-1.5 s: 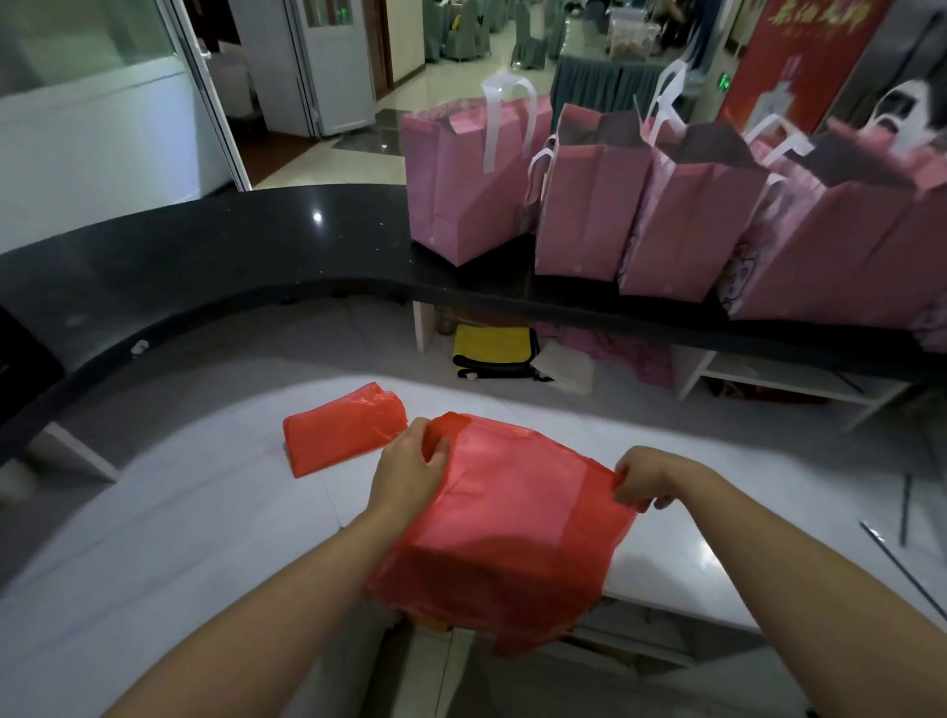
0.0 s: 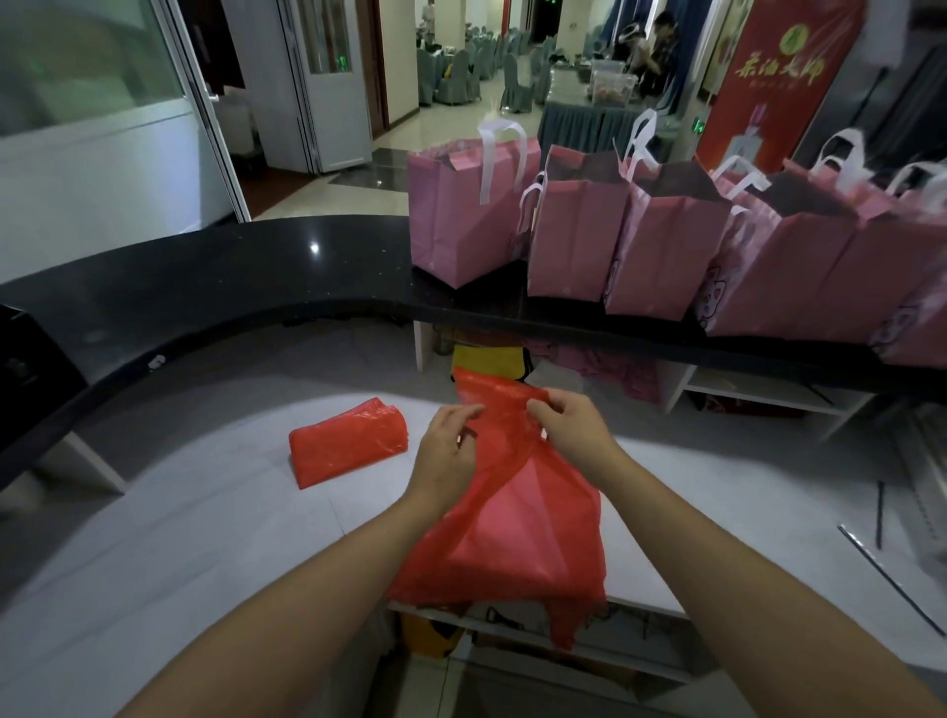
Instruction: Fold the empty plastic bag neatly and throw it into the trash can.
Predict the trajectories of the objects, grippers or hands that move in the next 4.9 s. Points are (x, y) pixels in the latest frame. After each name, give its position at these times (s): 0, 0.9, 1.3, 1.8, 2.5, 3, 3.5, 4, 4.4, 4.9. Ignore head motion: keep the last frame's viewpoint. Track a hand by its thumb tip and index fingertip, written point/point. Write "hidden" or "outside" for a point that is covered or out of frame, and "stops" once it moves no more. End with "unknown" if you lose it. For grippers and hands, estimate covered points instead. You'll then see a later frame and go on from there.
red plastic bag with handles: (511, 511) (494, 420) (511, 433) (520, 442) (534, 464) (514, 451) (570, 454) (587, 484) (601, 468) (576, 448)
left hand: (465, 434)/(482, 406) (478, 321)/(482, 317) (471, 364)/(478, 349) (455, 463)/(456, 489) (400, 422)/(389, 410) (371, 409)/(375, 403) (455, 437)/(454, 415) (498, 491)/(474, 464) (489, 472)/(478, 474) (451, 402)/(458, 404)
right hand: (534, 406)/(526, 425) (516, 283)/(521, 243) (533, 298)/(515, 293) (574, 321)/(569, 318) (654, 388)/(647, 384) (636, 378)/(629, 376) (678, 415)/(679, 425) (686, 474)/(705, 466) (542, 497)/(542, 467) (527, 484)/(526, 454)

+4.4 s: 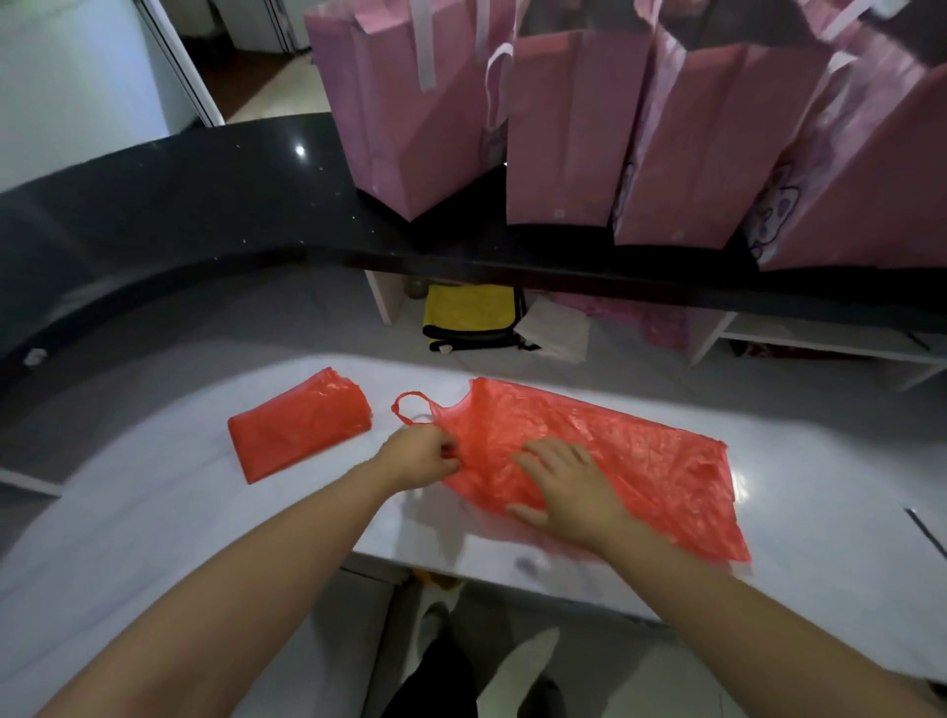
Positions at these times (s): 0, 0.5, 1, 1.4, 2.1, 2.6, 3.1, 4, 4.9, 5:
red plastic bag with handles: (592, 462) (561, 436) (579, 432) (577, 425) (570, 424) (558, 441) (550, 443) (546, 445) (534, 441) (536, 445)
left hand: (452, 466)/(438, 470) (401, 382)/(412, 381) (454, 435)/(466, 429) (460, 459)/(466, 457) (457, 438)/(460, 414) (438, 442)/(444, 415) (522, 425)/(524, 396) (499, 423)/(497, 389) (607, 440)/(609, 414) (595, 443)/(599, 418)
right hand: (513, 505)/(519, 459) (501, 476)/(503, 436) (518, 424)/(524, 392) (498, 435)/(494, 409) (499, 445)/(501, 420) (534, 463)/(536, 445) (550, 431)/(549, 416) (601, 440)/(614, 409) (624, 434)/(634, 407) (629, 438)/(638, 412)

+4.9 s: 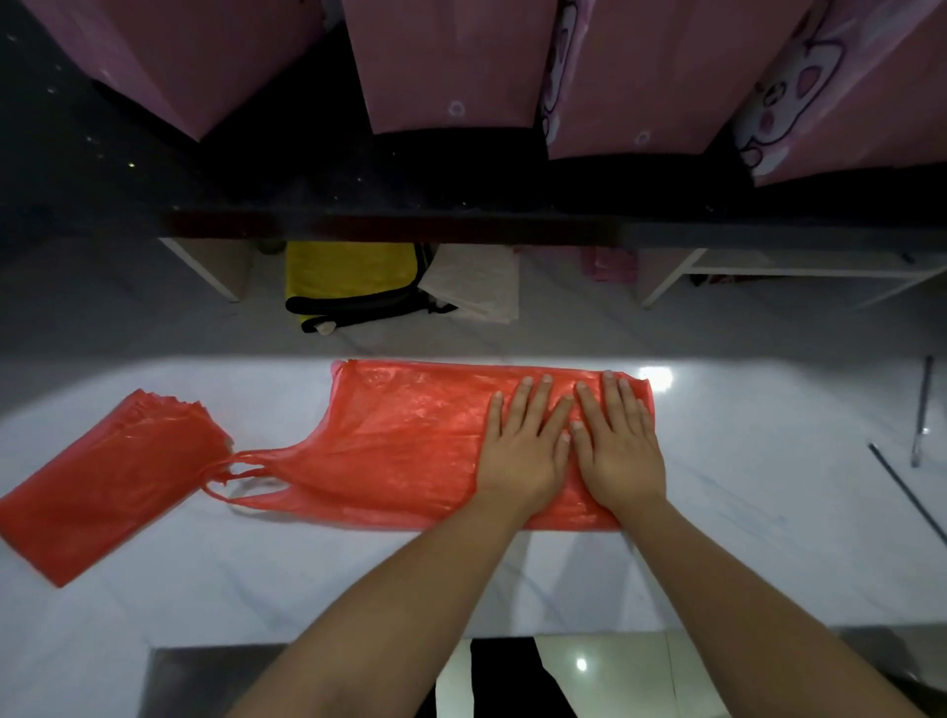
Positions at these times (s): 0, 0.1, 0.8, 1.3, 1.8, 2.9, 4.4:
red plastic bag with handles: (473, 444) (477, 447) (483, 448) (486, 461) (492, 467) (522, 462) (529, 430)
left hand: (563, 433)/(561, 393) (548, 437)/(550, 400) (336, 436)/(335, 395) (278, 488)/(249, 452) (288, 489)/(283, 483) (338, 480)/(331, 476) (521, 539)/(556, 496)
right hand: (583, 422)/(591, 381) (588, 424)/(596, 385) (585, 423)/(593, 384) (450, 475)/(447, 429) (343, 528)/(345, 473) (422, 546)/(416, 497) (641, 464)/(634, 435)

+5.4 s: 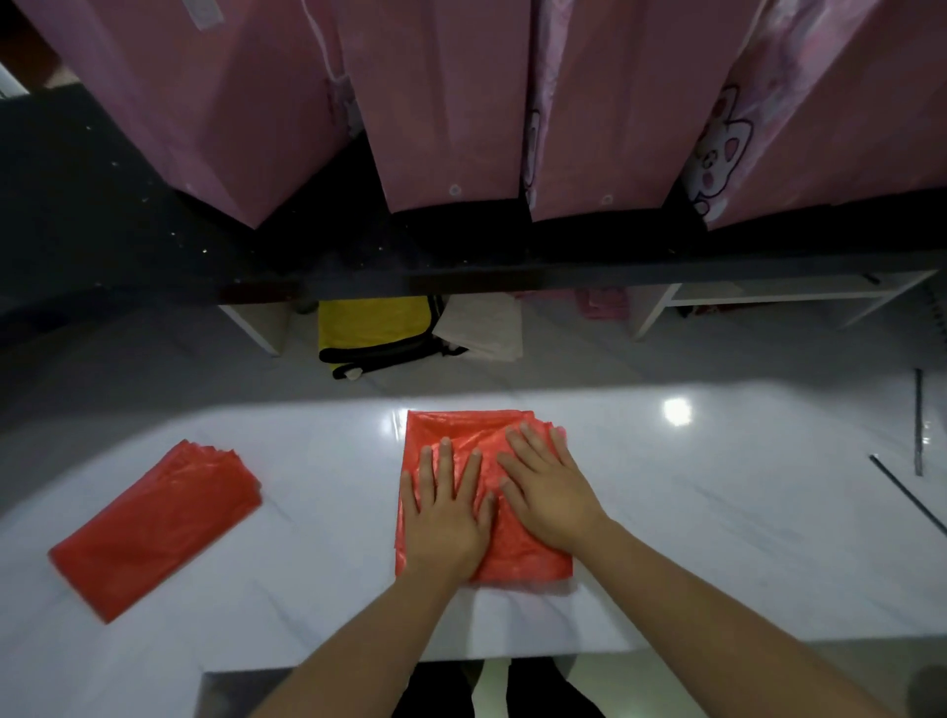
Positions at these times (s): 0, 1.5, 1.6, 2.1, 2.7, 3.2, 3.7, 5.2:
red plastic bag with handles: (485, 496) (423, 497) (426, 493) (414, 506) (415, 471) (427, 513) (419, 511) (361, 522)
left hand: (484, 493)/(466, 452) (388, 498)/(380, 451) (381, 497)/(390, 446) (355, 468)/(359, 429) (362, 489)/(364, 470) (377, 481)/(374, 460) (440, 515)/(417, 462) (321, 516)/(320, 489)
right hand: (503, 478)/(498, 450) (446, 517)/(441, 470) (444, 515)/(438, 472) (444, 462)/(441, 450) (468, 457)/(462, 437) (510, 470)/(472, 481) (419, 475)/(421, 442) (427, 472)/(405, 465)

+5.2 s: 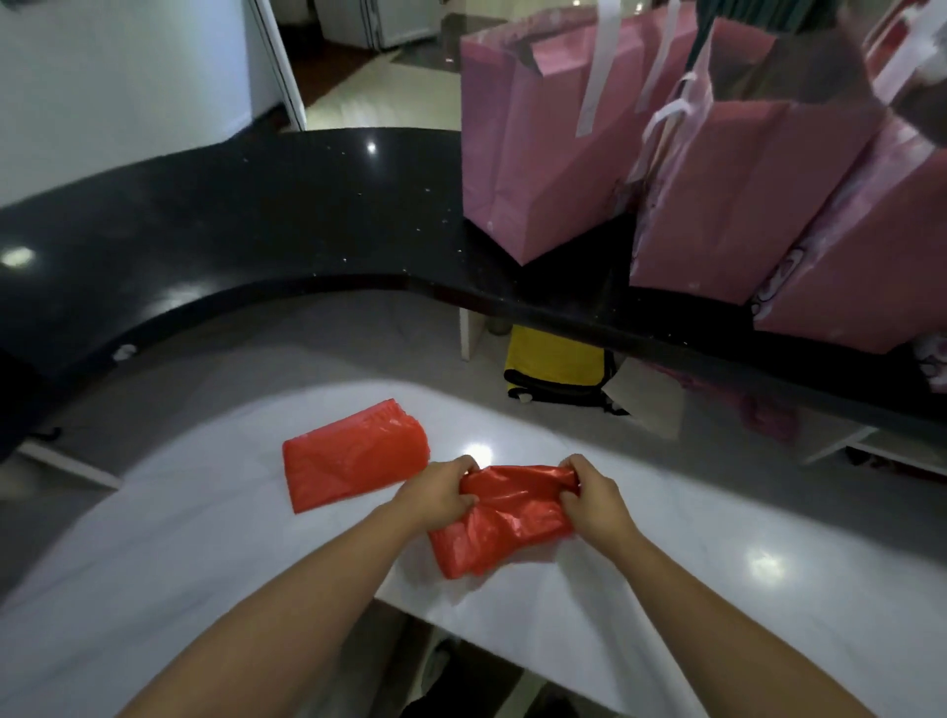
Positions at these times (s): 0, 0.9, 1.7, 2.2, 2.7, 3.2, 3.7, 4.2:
red plastic bag with handles: (506, 517) (357, 463) (376, 489) (403, 471) (614, 531) outside outside outside
folded red plastic bag: (355, 454) (355, 454) (359, 429) (389, 411) (658, 486) outside outside hidden
left hand: (475, 498)/(477, 476) (346, 453)/(334, 422) (368, 469)/(351, 475) (396, 447)/(385, 442) (611, 500)/(612, 500) outside outside outside
right hand: (574, 498)/(559, 484) (387, 431)/(417, 415) (382, 462)/(392, 465) (412, 442)/(423, 430) (652, 522)/(651, 522) outside outside outside

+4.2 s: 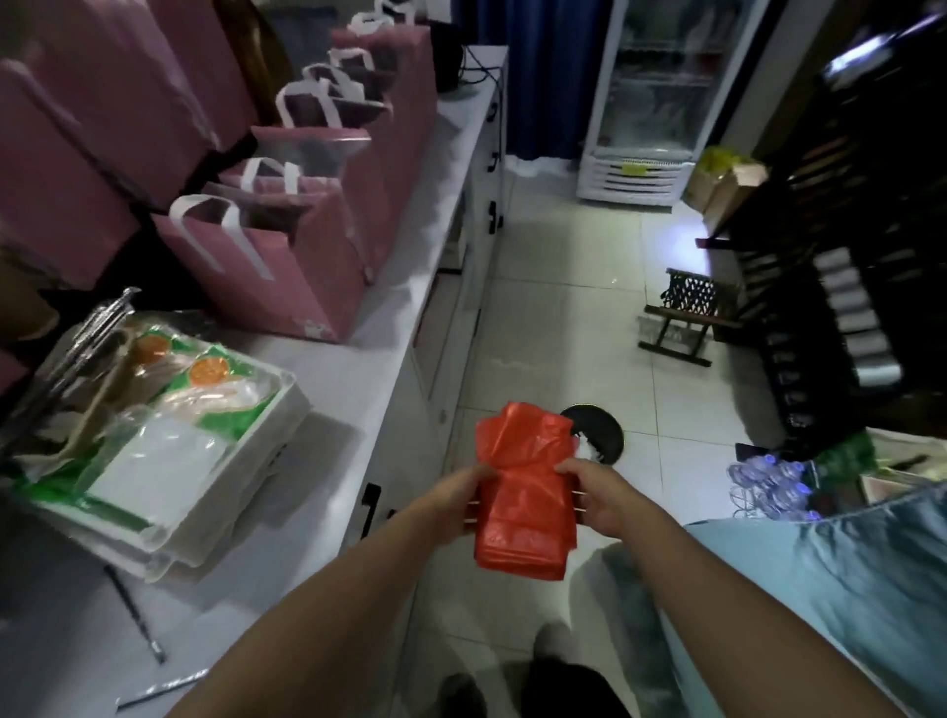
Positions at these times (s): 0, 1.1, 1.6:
red plastic bag with handles: (525, 496) (609, 391) (599, 422)
folded red plastic bag: (525, 438) (617, 365) (607, 404)
left hand: (501, 477)/(503, 490) (605, 379)/(604, 377) (586, 409)/(586, 410)
right hand: (552, 471)/(550, 470) (629, 389)/(628, 387) (611, 426)/(609, 425)

